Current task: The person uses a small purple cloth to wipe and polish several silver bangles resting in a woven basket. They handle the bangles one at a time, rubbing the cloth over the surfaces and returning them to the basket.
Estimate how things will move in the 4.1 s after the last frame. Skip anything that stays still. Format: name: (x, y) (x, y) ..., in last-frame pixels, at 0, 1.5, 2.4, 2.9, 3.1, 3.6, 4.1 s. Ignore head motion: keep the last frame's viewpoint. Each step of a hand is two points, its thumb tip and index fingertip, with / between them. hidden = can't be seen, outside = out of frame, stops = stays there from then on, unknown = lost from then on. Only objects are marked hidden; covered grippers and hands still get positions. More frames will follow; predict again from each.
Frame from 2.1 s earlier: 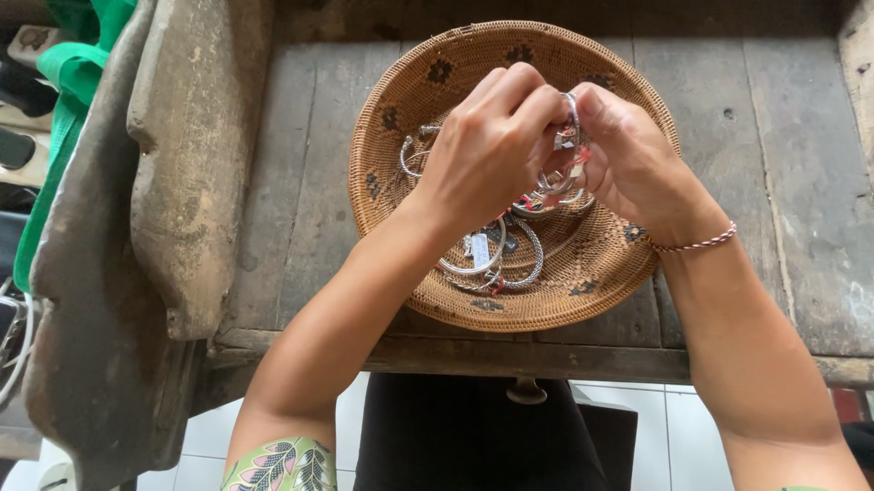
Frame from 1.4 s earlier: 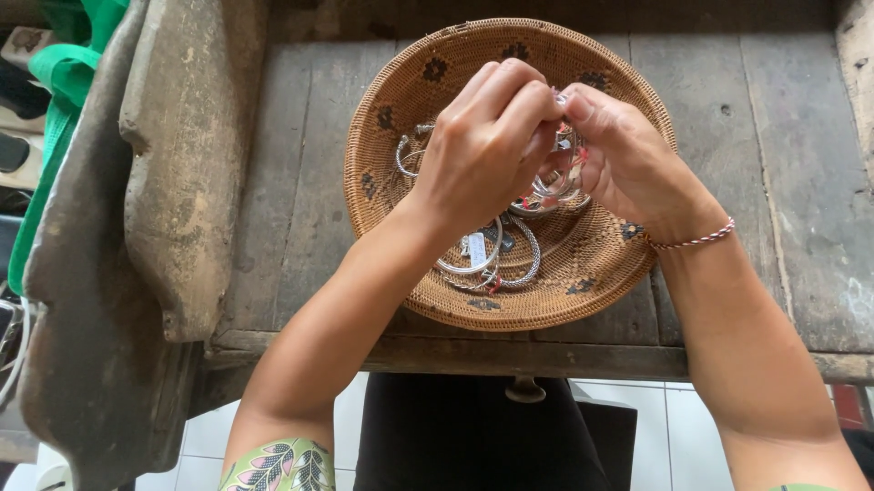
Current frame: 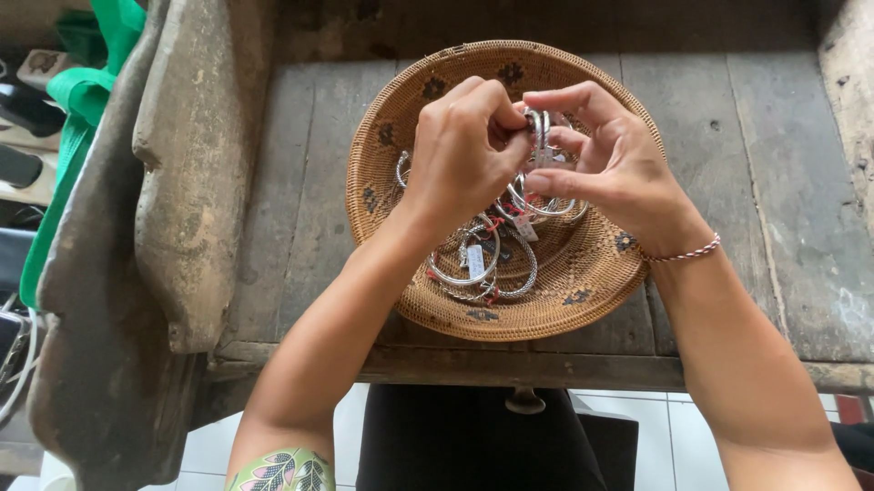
double-band silver bangle: (538, 146) (540, 134) (552, 129) (552, 127) (559, 120) (553, 127) (554, 128)
left hand: (521, 135)/(512, 134) (516, 131)/(507, 132) (520, 128)/(539, 114) (526, 113)/(526, 116) (533, 141)/(537, 136) (521, 136)/(535, 145) (536, 183)/(547, 172)
right hand: (528, 186)/(531, 108) (534, 168)/(536, 91) (552, 143)/(542, 91) (558, 134)/(545, 106) (561, 128)/(550, 87) (555, 131)/(542, 102) (559, 132)/(547, 98)

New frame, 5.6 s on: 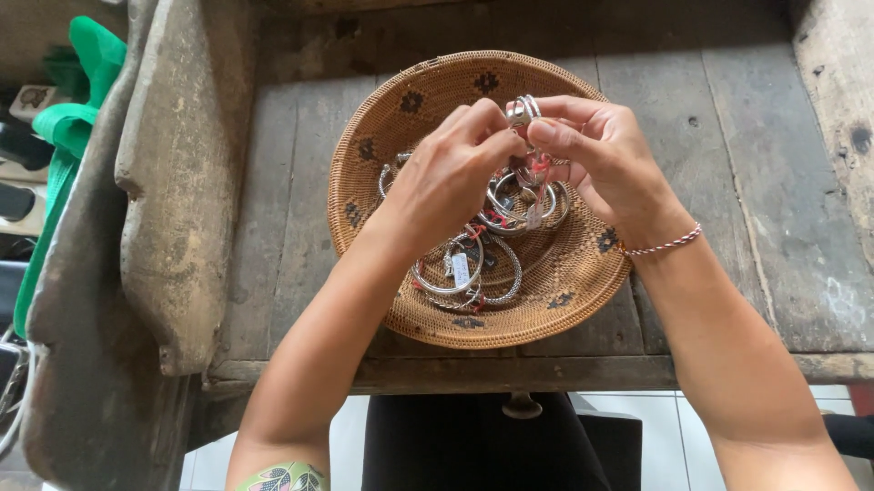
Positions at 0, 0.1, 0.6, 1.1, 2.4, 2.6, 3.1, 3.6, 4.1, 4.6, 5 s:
small purple cloth: hidden hidden (515, 137) (514, 152) hidden hidden (515, 163) (505, 127) (523, 120) (499, 118) (522, 135)
double-band silver bangle: (529, 135) (525, 134) (524, 137) (522, 134) (528, 136) (530, 128) (536, 120) (538, 115) (528, 141) (528, 141) (526, 150)
left hand: (506, 154)/(516, 151) (506, 165)/(513, 163) (508, 163)/(522, 166) (488, 145)/(501, 147) (518, 172)/(526, 174) (495, 156)/(511, 155) (525, 172)/(516, 161) (523, 144)/(518, 123) (520, 129)/(512, 127) (515, 131)/(502, 132) (511, 138)/(504, 143)
right hand: (533, 132)/(515, 110) (530, 139)/(521, 103) (530, 144)/(516, 102) (529, 137)/(515, 96) (535, 140)/(520, 100) (537, 127)/(526, 98) (554, 110)/(528, 89) (557, 103)/(528, 81) (533, 124)/(521, 125) (535, 135)/(520, 122) (534, 130)/(512, 133)

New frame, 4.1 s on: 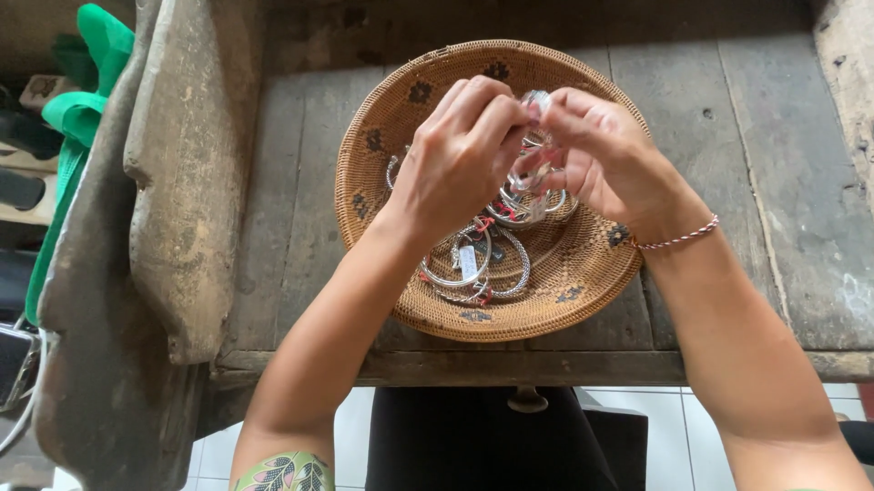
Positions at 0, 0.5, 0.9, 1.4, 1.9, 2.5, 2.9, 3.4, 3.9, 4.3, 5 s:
small purple cloth: (531, 112) (507, 110) (530, 128) (518, 120) (498, 90) (530, 121) (530, 117) (507, 129) (498, 127) (533, 114) (508, 109)
double-band silver bangle: (537, 134) (536, 134) (535, 143) (530, 144) (532, 139) (536, 150) (539, 160) (534, 154) (529, 148) (532, 147) (527, 137)
left hand: (528, 121)/(520, 120) (523, 124)/(510, 125) (519, 131)/(511, 136) (512, 134)/(497, 141) (501, 96)/(482, 113) (515, 125)/(513, 123) (534, 125)/(522, 132) (519, 116)/(506, 127) (505, 121)/(502, 126) (514, 109)/(508, 126) (523, 113)/(507, 122)
right hand: (542, 117)/(530, 117) (544, 128)/(529, 114) (543, 123)/(519, 126) (536, 143)/(520, 125) (553, 119)/(527, 116) (546, 118)/(519, 140) (543, 126)/(513, 143) (532, 157)/(532, 127) (523, 183)/(528, 110) (528, 156)/(525, 118) (529, 155)/(520, 88)

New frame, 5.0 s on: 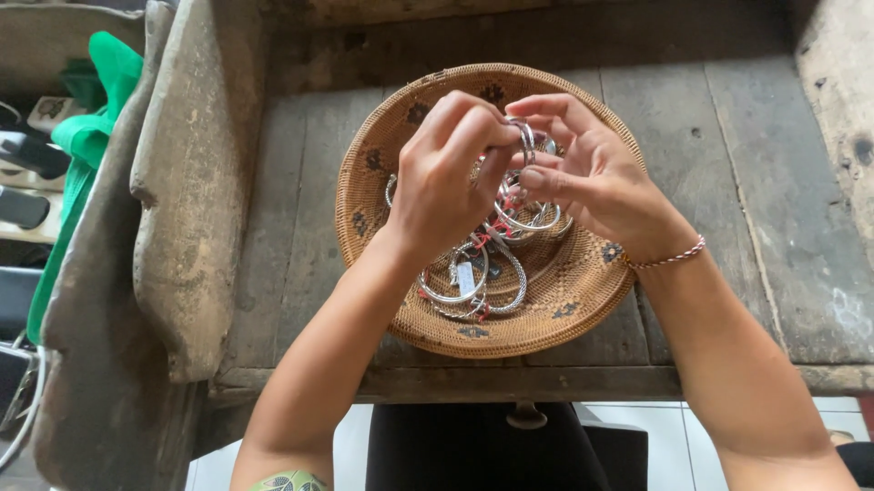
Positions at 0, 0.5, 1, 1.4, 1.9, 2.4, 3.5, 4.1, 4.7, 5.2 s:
small purple cloth: (503, 134) (495, 146) (484, 149) (538, 147) (486, 154) (545, 145) (531, 141) (542, 146) (515, 146) (519, 140)
double-band silver bangle: (522, 160) (519, 167) (515, 167) (521, 165) (511, 167) (531, 175) (517, 166) (527, 179) (519, 174) (517, 174)
left hand: (518, 138)/(502, 146) (499, 142)/(493, 151) (494, 154)/(487, 149) (511, 158)/(507, 157) (496, 160)/(490, 154) (532, 157)/(513, 176) (496, 152)/(494, 154) (529, 163)/(516, 172) (506, 143)/(493, 156) (495, 153)/(487, 154)
right hand: (524, 177)/(514, 113) (522, 170)/(504, 136) (518, 206)/(509, 129) (523, 173)/(514, 125) (513, 203)/(518, 138) (534, 161)/(518, 155) (519, 203)/(520, 133) (535, 172)/(505, 154) (521, 177)/(508, 153) (511, 212)/(508, 136)

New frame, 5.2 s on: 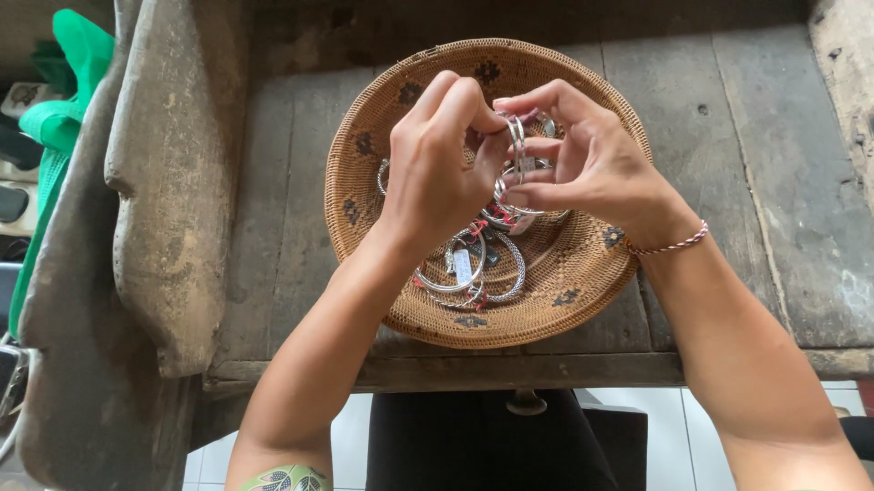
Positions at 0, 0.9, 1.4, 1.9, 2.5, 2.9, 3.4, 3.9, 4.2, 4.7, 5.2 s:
small purple cloth: (516, 119) (488, 119) (475, 149) (517, 110) (506, 123) (518, 118) (521, 122) (523, 127) (505, 127) (520, 118) (492, 116)
double-band silver bangle: (515, 155) (514, 147) (494, 176) (530, 130) (523, 137) (520, 150) (529, 160) (521, 160) (518, 159) (524, 156) (508, 140)
left hand: (491, 133)/(482, 134) (496, 120)/(475, 126) (503, 178)/(472, 173) (497, 111)/(477, 130) (490, 133)/(474, 136) (492, 113)/(483, 133) (499, 116)/(492, 141) (494, 132)/(484, 135) (493, 130)/(485, 138) (507, 114)/(484, 139) (485, 126)/(462, 128)
right hand: (508, 197)/(504, 115) (514, 201)/(516, 103) (494, 221)/(492, 139) (535, 153)/(523, 89) (522, 156)/(512, 101) (530, 132)/(495, 132) (534, 127)/(513, 152) (523, 158)/(516, 137) (519, 163)/(514, 136) (531, 150)/(510, 128) (501, 193)/(508, 92)

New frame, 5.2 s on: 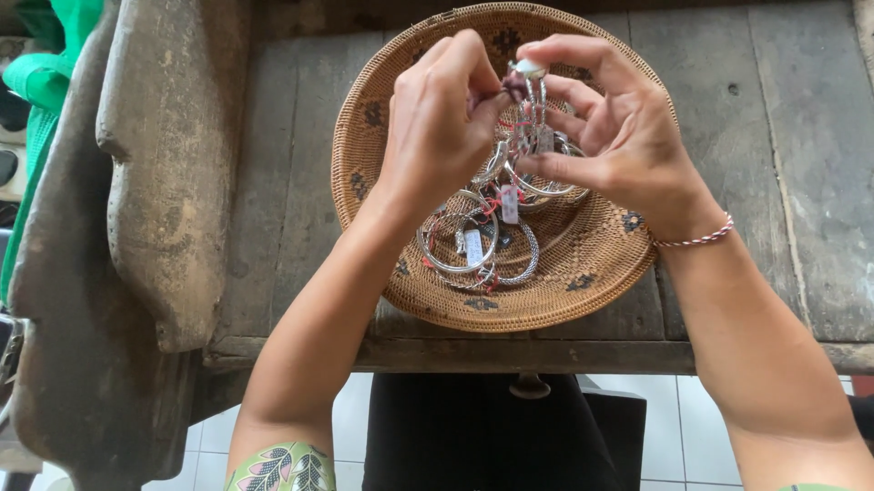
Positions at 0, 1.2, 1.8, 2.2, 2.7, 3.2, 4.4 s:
small purple cloth: (513, 86) (515, 107) (525, 90) (535, 82) (459, 29) hidden hidden
double-band silver bangle: (531, 112) (529, 118) (540, 109) (547, 101) (568, 59) (545, 114) hidden
twisted silver bangle: hidden hidden hidden hidden hidden (427, 147) (525, 87)
left hand: (505, 97)/(480, 97) (516, 120)/(494, 122) (520, 100)/(492, 106) (516, 75)/(492, 89) (454, 34)/(442, 46) (377, 124)/(395, 130) (497, 81)/(481, 84)
right hand: (520, 170)/(534, 58) (530, 186)/(527, 64) (547, 170)/(539, 52) (576, 97)/(527, 58) (554, 99)/(577, 2) (529, 163)/(513, 77) (526, 145)/(524, 51)

